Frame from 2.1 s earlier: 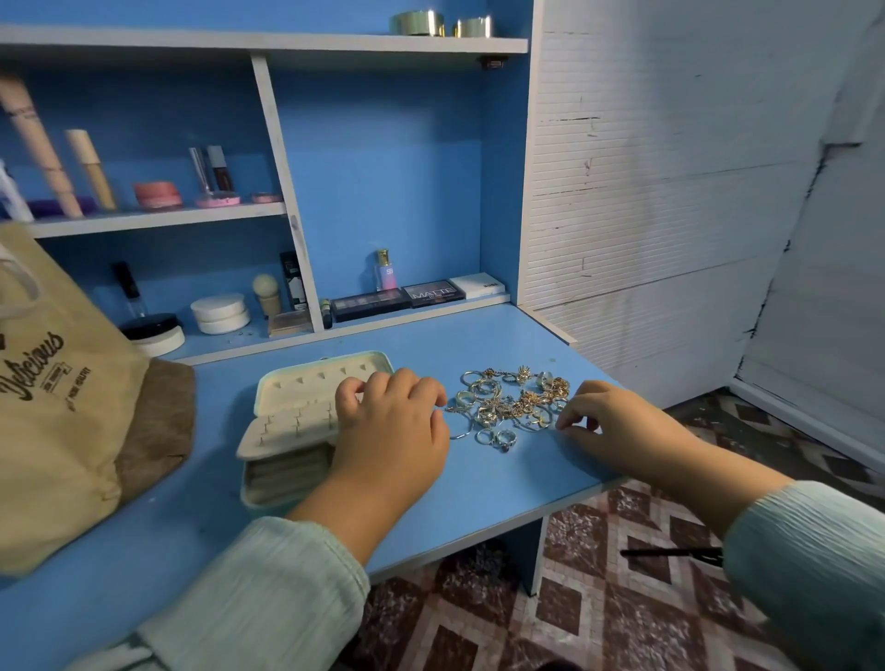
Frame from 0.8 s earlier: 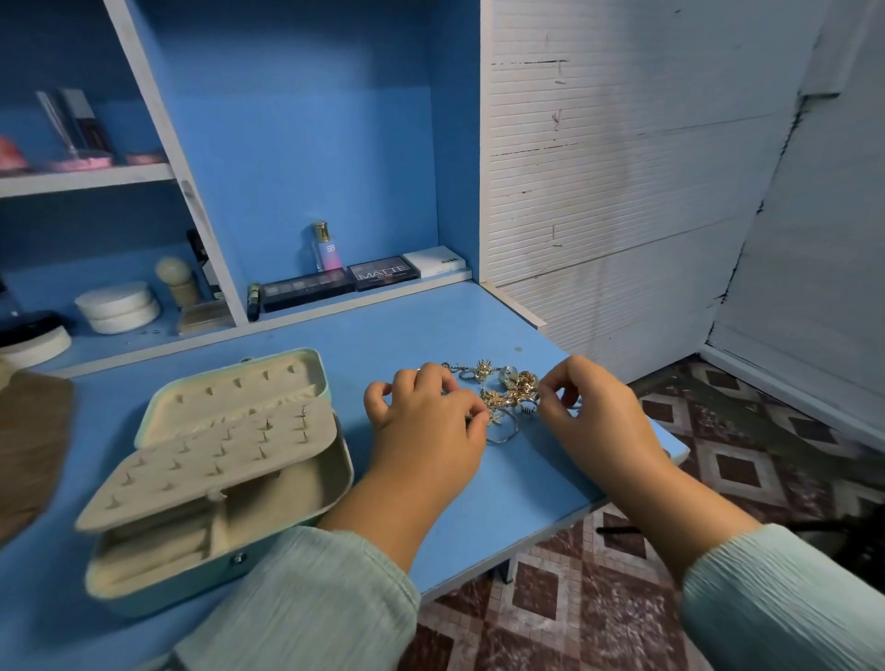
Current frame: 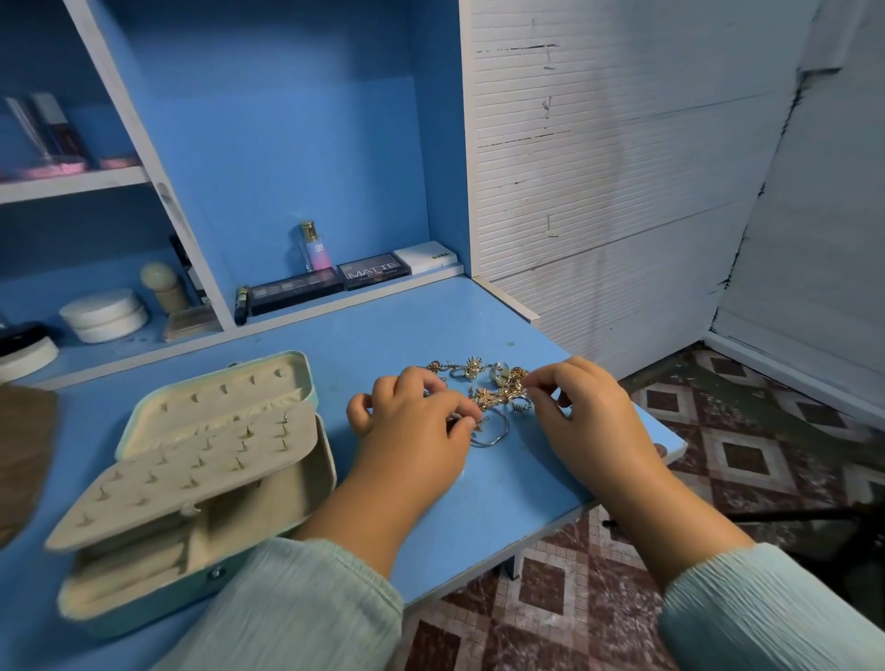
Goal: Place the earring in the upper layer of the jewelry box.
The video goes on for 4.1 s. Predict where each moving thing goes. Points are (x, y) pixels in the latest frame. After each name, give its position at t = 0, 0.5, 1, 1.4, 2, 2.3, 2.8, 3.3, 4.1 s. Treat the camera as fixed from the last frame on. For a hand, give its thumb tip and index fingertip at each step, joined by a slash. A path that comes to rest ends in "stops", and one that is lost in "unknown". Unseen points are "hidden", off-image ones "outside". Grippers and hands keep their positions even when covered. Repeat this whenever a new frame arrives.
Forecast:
small stud earring: hidden hidden hidden hidden (555, 365) (580, 353) (599, 382) (599, 382) (586, 370)
left hand: (470, 403)/(478, 406) (483, 379)/(480, 373) (510, 358)/(492, 348) (464, 352)/(453, 356) (514, 383)/(504, 379) (482, 367)/(479, 375) (460, 363)/(458, 364) (591, 387)/(596, 382) (556, 349)/(558, 352)
right hand: (528, 382)/(519, 378) (538, 375)/(528, 347) (539, 374)/(528, 354) (541, 375)/(528, 354) (570, 364)/(552, 350) (597, 342)/(578, 340) (614, 379)/(598, 378) (615, 376)/(597, 374) (600, 368)/(584, 361)

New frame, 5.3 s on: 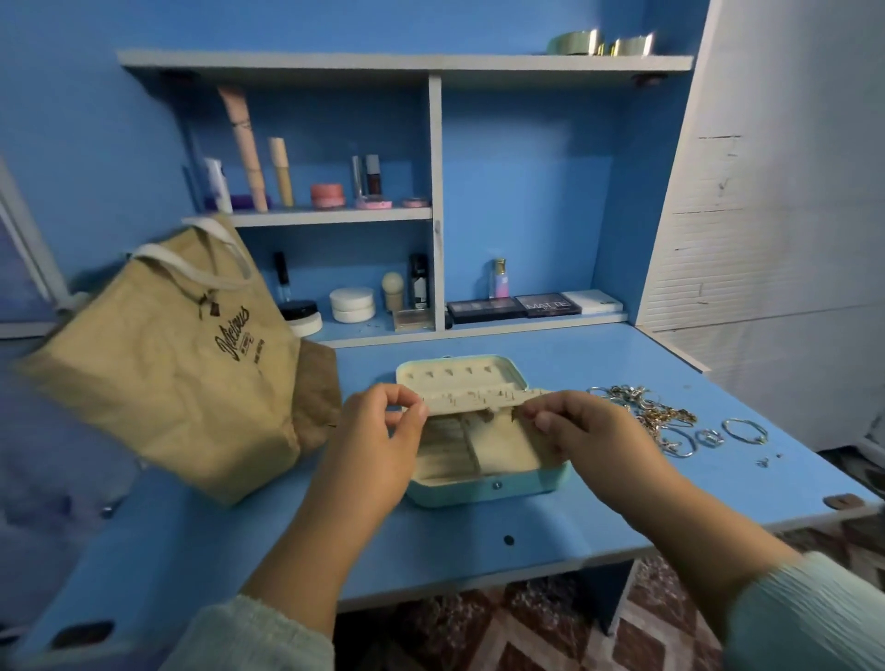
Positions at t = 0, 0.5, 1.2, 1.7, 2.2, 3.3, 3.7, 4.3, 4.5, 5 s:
cream earring panel of the jewelry box: (477, 400) (465, 358) (448, 354) (455, 349) (456, 349) (472, 362) (474, 366) (476, 367) (475, 363) (478, 371)
left hand: (424, 394)/(422, 405) (386, 356)/(394, 360) (392, 368)/(396, 371) (390, 368)/(394, 368) (385, 366)/(390, 362) (402, 369)/(406, 371) (417, 372)/(410, 375) (417, 386)/(419, 383) (416, 390)/(416, 386) (419, 392)/(424, 391)
right hand: (540, 410)/(520, 409) (504, 354)/(490, 347) (441, 390)/(432, 388) (423, 390)/(417, 386) (425, 390)/(419, 392) (423, 386)/(433, 408) (426, 387)/(435, 416) (425, 385)/(437, 410) (424, 382)/(430, 402) (422, 391)/(417, 399)

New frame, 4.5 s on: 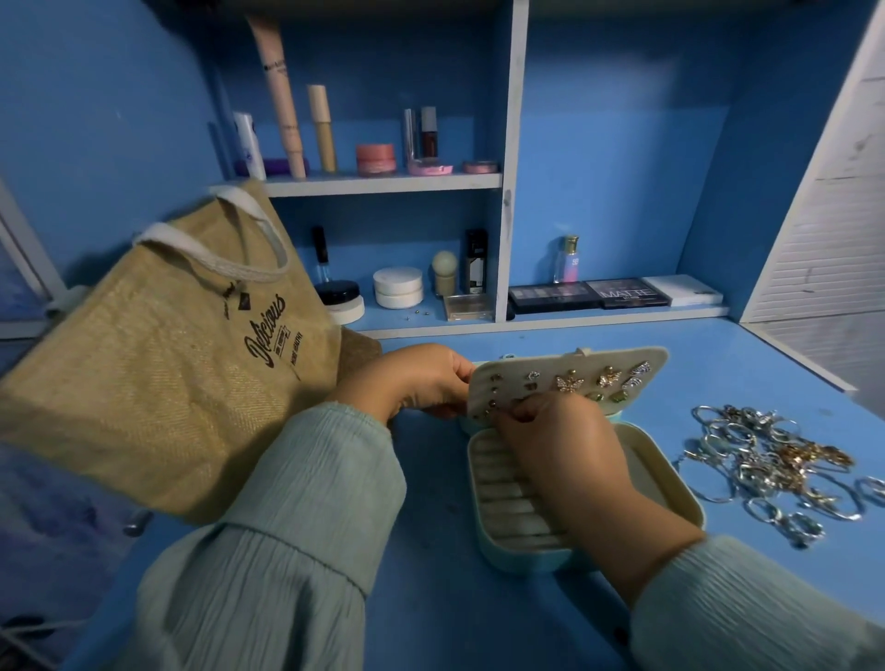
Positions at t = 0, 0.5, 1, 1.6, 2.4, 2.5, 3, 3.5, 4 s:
cream earring panel of the jewelry box: (564, 380) (570, 394) (573, 417) (572, 423) (567, 414) (567, 411) (565, 410) (564, 407) (557, 386)
right hand: (496, 399)/(501, 422) (496, 413)/(490, 425) (494, 435)/(482, 417) (490, 433)/(474, 421) (499, 444)/(475, 427) (500, 448)/(472, 426) (501, 447)/(476, 440) (500, 449)/(474, 442) (502, 453)/(473, 409)

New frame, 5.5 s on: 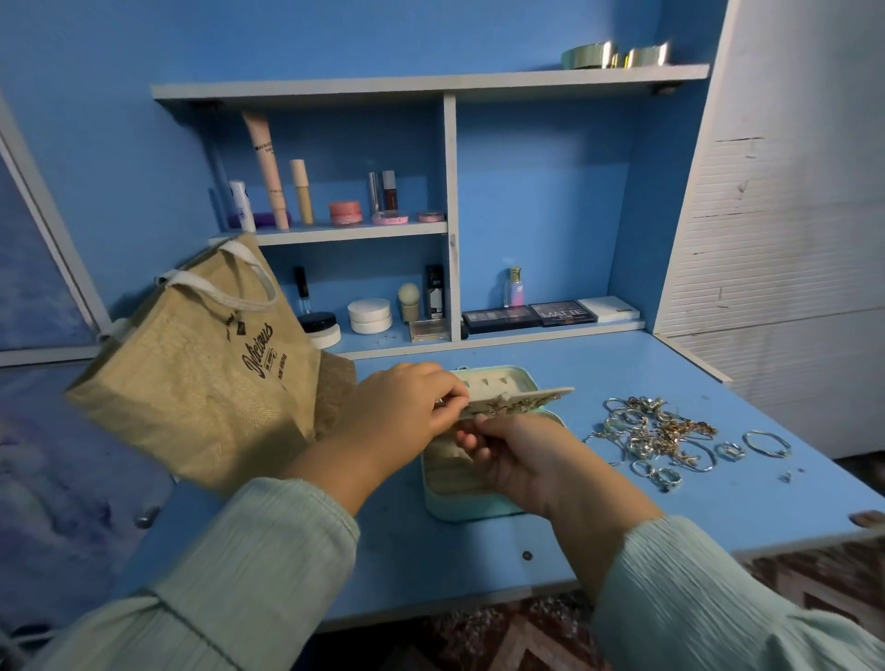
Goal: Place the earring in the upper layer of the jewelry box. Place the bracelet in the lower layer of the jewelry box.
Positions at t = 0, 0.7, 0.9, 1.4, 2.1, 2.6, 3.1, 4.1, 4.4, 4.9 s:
cream earring panel of the jewelry box: (506, 404) (501, 417) (505, 419) (480, 430) stops
left hand: (461, 394)/(464, 398) (475, 438)/(471, 440) (485, 446)/(484, 448) (648, 450)/(652, 440) (732, 450)/(729, 427) (736, 437)/(730, 434) (731, 440)/(728, 433) (676, 416)/(677, 405) (673, 423)/(675, 420) (707, 437)/(700, 441)
right hand: (469, 421)/(458, 418) (555, 425)/(542, 441) (560, 435)/(546, 449) (691, 457)/(692, 469) (825, 474)/(805, 449) (807, 464)/(793, 466) (823, 467)/(807, 473) (792, 459)/(788, 461) stops

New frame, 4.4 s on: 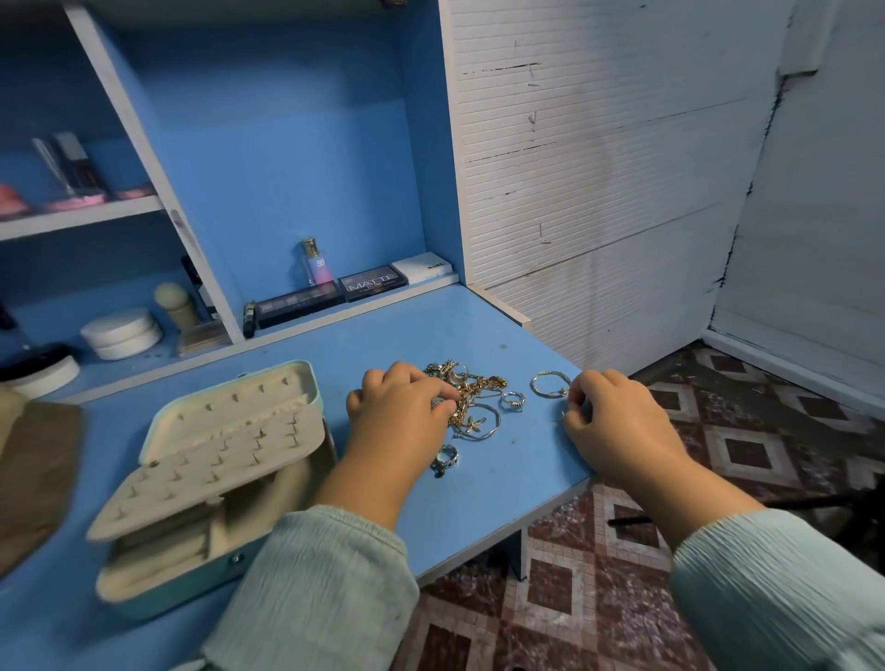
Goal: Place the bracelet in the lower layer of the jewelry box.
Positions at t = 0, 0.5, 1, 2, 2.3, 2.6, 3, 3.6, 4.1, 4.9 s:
cream earring panel of the jewelry box: (214, 463) (214, 463) (214, 463) (216, 420) (223, 389) (229, 380) (229, 381) (225, 381) (223, 381) (236, 384)
small silver stud earring: hidden hidden (498, 397) (173, 498) (161, 445) (185, 438) (190, 437) (191, 433) stops
left hand: (452, 388)/(461, 382) (485, 396)/(483, 400) (492, 395)/(498, 397) (160, 495)/(168, 475) (145, 439)/(161, 425) (179, 453)/(173, 435) (177, 430)/(182, 420) (183, 435)/(177, 426) (185, 424)/(189, 412) (204, 451)/(98, 411)
right hand: (571, 393)/(570, 396) (573, 393)/(572, 392) (543, 378)/(540, 382) (255, 393)/(241, 406) (255, 365)/(245, 373) (254, 339)/(247, 352) (245, 348)/(241, 361) (250, 359)/(238, 373) (247, 361)/(233, 374) (241, 365)/(228, 379)

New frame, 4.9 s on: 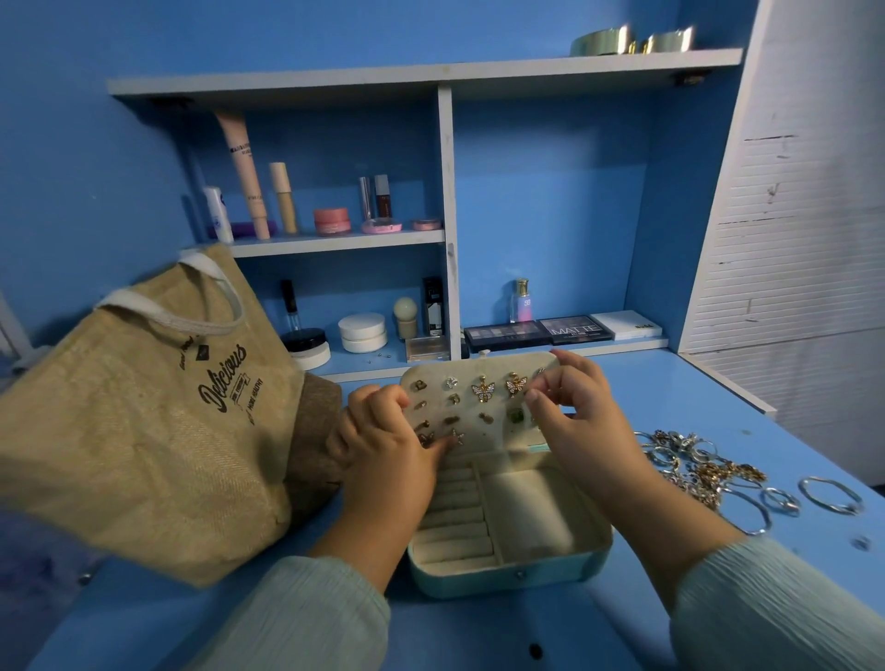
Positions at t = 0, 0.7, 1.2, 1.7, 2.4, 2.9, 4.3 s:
cream earring panel of the jewelry box: (478, 403) (501, 450) (501, 456) (495, 450) (489, 448) (480, 444) (501, 436)
left hand: (454, 457)/(399, 401) (455, 440)/(438, 441) (448, 444)/(438, 445) (451, 438)/(432, 446) (454, 438)/(430, 446) (456, 436)/(423, 451) (455, 431)/(434, 438)
right hand: (528, 394)/(528, 405) (537, 384)/(539, 401) (460, 422)/(459, 433) (456, 432)/(460, 441) (458, 434)/(453, 442) (462, 429)/(454, 441) (494, 410)/(503, 420)

